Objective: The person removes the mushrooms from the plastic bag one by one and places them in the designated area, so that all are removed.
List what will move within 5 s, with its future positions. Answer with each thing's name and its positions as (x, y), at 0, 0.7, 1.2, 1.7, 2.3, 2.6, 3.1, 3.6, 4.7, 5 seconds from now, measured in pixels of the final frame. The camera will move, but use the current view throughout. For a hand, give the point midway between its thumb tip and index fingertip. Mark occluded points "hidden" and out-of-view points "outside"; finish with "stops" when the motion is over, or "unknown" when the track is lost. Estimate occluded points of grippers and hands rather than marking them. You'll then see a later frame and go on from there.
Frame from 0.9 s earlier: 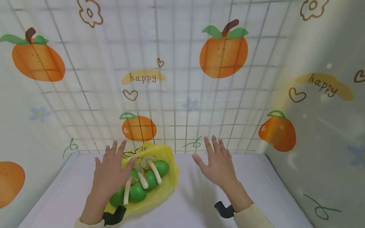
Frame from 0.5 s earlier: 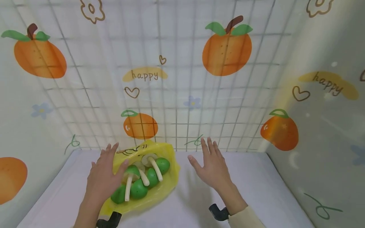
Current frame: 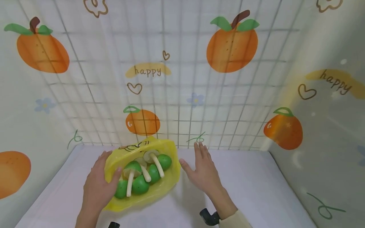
left hand: (131, 157) (126, 169) (127, 173) (128, 171) (124, 173) (125, 172) (124, 172) (123, 172) (123, 170) (123, 168)
right hand: (200, 149) (186, 156) (179, 160) (174, 164) (172, 166) (172, 167) (172, 166) (173, 163) (179, 157) (183, 156)

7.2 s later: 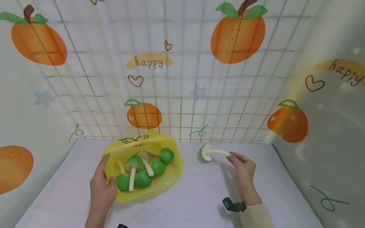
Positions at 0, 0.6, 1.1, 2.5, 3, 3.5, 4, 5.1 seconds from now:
left hand: (124, 163) (124, 162) (123, 163) (126, 161) (124, 159) (123, 157) stops
right hand: (240, 151) (244, 155) (245, 158) (237, 148) (217, 147) (193, 148) (160, 154) (148, 156)

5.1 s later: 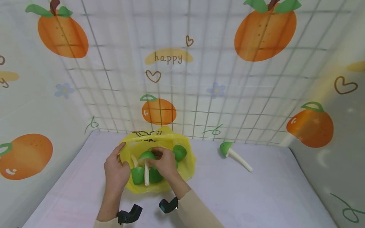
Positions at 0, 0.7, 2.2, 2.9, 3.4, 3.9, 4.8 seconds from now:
green-capped toy mushroom: (147, 165) (146, 167) (190, 155) (211, 156) (218, 160) (223, 162) (232, 167)
right hand: (162, 152) (162, 154) (206, 144) (225, 145) (232, 150) (235, 152) (243, 156)

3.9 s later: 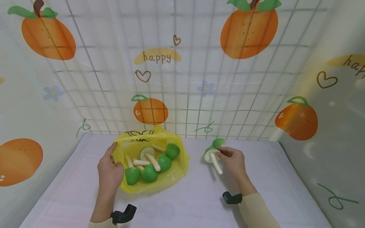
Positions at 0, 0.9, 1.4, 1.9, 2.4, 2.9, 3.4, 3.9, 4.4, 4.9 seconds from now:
green-capped toy mushroom: (214, 158) (223, 163) (223, 163) (220, 161) stops
right hand: (227, 148) (235, 152) (236, 153) (239, 150) (233, 142) (202, 141) (177, 150) (170, 157) (169, 160) (167, 163)

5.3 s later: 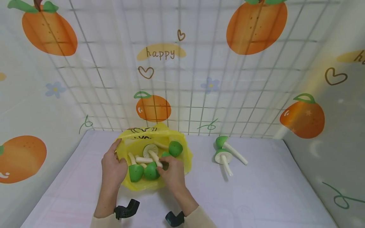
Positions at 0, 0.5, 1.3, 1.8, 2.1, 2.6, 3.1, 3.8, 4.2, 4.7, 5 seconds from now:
green-capped toy mushroom: (153, 155) (154, 153) (156, 148) (159, 148) (163, 147) (172, 144) (193, 134) (218, 129) (231, 131) (245, 137) (245, 141)
right hand: (171, 161) (174, 157) (180, 150) (187, 146) (192, 146) (203, 143) (226, 137) (250, 135) (262, 137) (274, 143) (273, 149)

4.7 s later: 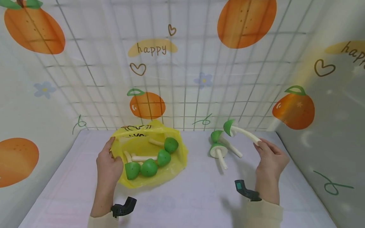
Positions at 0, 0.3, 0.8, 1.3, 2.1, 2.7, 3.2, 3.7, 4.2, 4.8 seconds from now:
green-capped toy mushroom: (238, 130) (239, 135) (240, 140) (242, 144) (247, 147) stops
right hand: (266, 136) (266, 141) (265, 146) (266, 153) (270, 156) (270, 154) (259, 140) (227, 133) (190, 141) (178, 150)

